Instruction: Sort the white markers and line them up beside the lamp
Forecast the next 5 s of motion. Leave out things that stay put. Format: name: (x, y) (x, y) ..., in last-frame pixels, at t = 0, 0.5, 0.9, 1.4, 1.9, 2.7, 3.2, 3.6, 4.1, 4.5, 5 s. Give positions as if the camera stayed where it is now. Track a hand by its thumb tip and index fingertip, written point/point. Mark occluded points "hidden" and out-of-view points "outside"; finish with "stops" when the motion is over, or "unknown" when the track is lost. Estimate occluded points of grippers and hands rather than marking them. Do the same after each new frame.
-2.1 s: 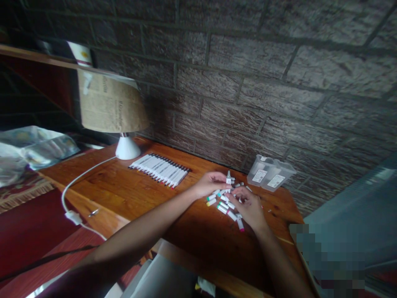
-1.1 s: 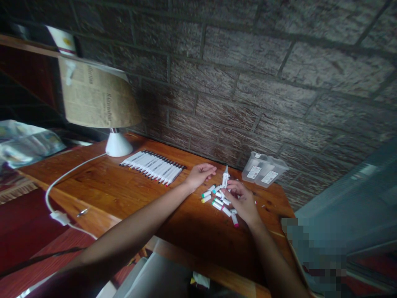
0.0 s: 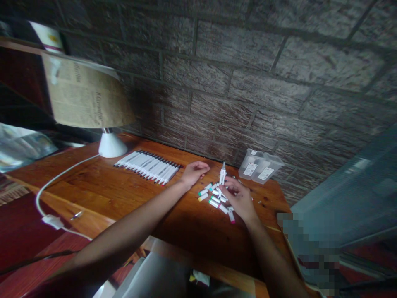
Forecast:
white marker: (223, 175) (224, 174) (221, 174) (218, 177) (218, 178) (219, 176) (221, 175) (220, 176) (217, 179) stops
left hand: (213, 168)/(208, 168) (216, 168)/(216, 171) (218, 172)/(218, 171) (220, 176)/(220, 178) (222, 176)/(218, 180) (219, 175)/(219, 170) (216, 171)/(215, 167) (214, 166)/(214, 167) (214, 166)/(215, 169) stops
right hand: (222, 187)/(222, 178) (223, 185)/(223, 181) (221, 187)/(220, 182) (220, 189)/(219, 184) (219, 190)/(218, 185) (219, 190)/(217, 187) (220, 188)/(218, 186) (220, 188)/(218, 187) (218, 191)/(216, 190) stops

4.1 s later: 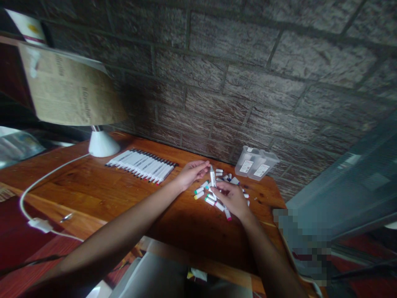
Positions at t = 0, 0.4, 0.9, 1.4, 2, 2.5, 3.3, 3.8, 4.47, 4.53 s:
white marker: (213, 177) (212, 178) (211, 179) (210, 180) (218, 174) (213, 173) (220, 172) stops
left hand: (210, 164)/(211, 167) (210, 164)/(211, 168) (210, 165)/(212, 168) (211, 165)/(212, 169) (214, 168)/(210, 176) (217, 172)/(212, 177) (209, 168)/(206, 164) (210, 163)/(206, 169) (210, 167)/(207, 166) (210, 167)/(207, 166)
right hand: (213, 189)/(212, 189) (213, 189)/(211, 189) (212, 191)/(210, 190) (213, 189)/(212, 187) (224, 178)/(219, 180) (217, 183)/(215, 181) stops

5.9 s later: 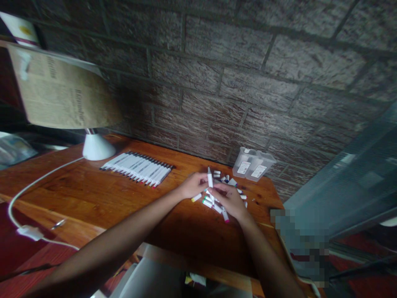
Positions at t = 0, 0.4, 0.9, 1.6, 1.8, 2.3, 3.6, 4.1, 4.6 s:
white marker: (210, 180) (210, 182) (210, 185) (210, 186) (210, 185) (214, 181) (213, 175) (196, 167) (195, 165)
left hand: (211, 186)/(211, 189) (208, 190)/(209, 193) (208, 191)/(211, 195) (208, 192)/(210, 195) (208, 192)/(211, 196) (211, 190)/(208, 193) (216, 178)/(214, 180) (198, 154)/(194, 165) (195, 154)/(193, 164)
right hand: (210, 191)/(207, 189) (209, 193)/(206, 193) (208, 197)/(206, 198) (208, 197)/(205, 198) (207, 197)/(205, 198) (211, 192)/(208, 192) (214, 189)/(213, 185) (210, 191)/(207, 191) (195, 202)/(189, 199)

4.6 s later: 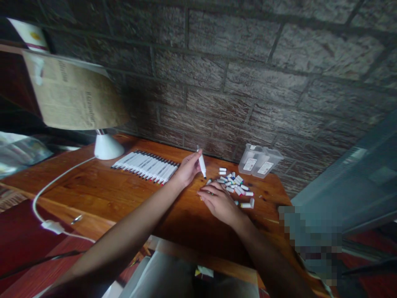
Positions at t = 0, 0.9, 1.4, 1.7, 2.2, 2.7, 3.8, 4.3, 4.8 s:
white marker: (202, 163) (203, 166) (203, 165) (203, 164) (203, 163) (205, 164) (208, 165) (212, 168) (216, 171)
white marker cap with green end: (205, 192) (206, 193) (208, 192) (216, 187) (229, 178) (223, 177) (229, 176) (221, 178) hidden
left hand: (202, 152)/(199, 162) (204, 154)/(201, 163) (204, 154)/(201, 163) (203, 154)/(200, 163) (203, 153)/(201, 163) (205, 155)/(203, 163) (214, 170)/(217, 167) (215, 173)/(219, 171) (221, 180)/(226, 176)
right hand: (202, 199)/(196, 196) (207, 194)/(203, 190) (206, 196)/(205, 190) (210, 190)/(208, 188) (226, 179)/(228, 176) (224, 180)/(224, 176) (229, 178)/(230, 174) (223, 182)/(222, 177) (222, 182)/(220, 178)

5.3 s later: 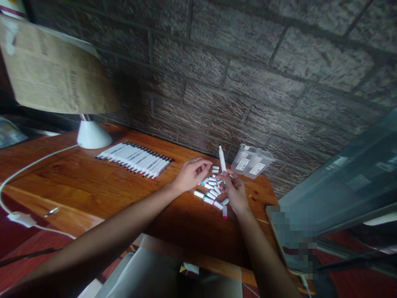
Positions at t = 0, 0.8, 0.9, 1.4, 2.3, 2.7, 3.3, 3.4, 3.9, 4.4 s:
white marker: (223, 162) (218, 167) (219, 167) (219, 169) (219, 172) stops
left hand: (210, 168)/(213, 166) (211, 173)/(215, 172) (212, 173)/(214, 173) (212, 180)/(217, 178) (212, 184)/(210, 187) (213, 185)/(209, 189) stops
right hand: (224, 173)/(223, 172) (225, 174)/(217, 177) (225, 175)/(219, 179) (225, 173)/(217, 176) (221, 175)/(213, 180) (221, 175)/(217, 183) unknown

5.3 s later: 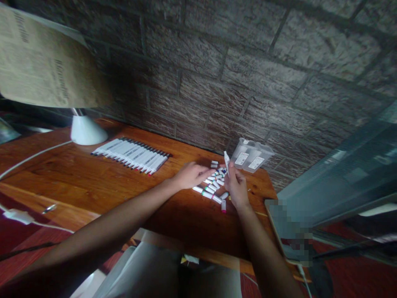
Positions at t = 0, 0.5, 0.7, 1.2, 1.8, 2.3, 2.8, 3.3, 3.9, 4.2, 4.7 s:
white marker: (228, 164) (223, 165) (228, 163) (213, 166) (207, 160) (206, 158) (209, 162) (215, 166) (224, 164) (229, 162) (232, 163)
left hand: (214, 174)/(205, 182) (208, 163)/(207, 173) (208, 163)/(208, 171) (214, 164)/(211, 171) (203, 152)/(199, 163) (200, 151)/(200, 159) (206, 157)/(206, 163) (210, 157)/(210, 162) (207, 156)/(208, 161) (206, 155)/(208, 160) (214, 167)/(207, 178)
right hand: (230, 166)/(221, 170) (226, 167)/(221, 178) (230, 166)/(221, 172) (215, 172)/(210, 170) (219, 173)/(218, 168) (221, 169)/(217, 170) (221, 169)/(216, 177) (219, 171)/(215, 176) (228, 166)/(223, 180) (232, 166)/(226, 172) (230, 168)/(232, 165)

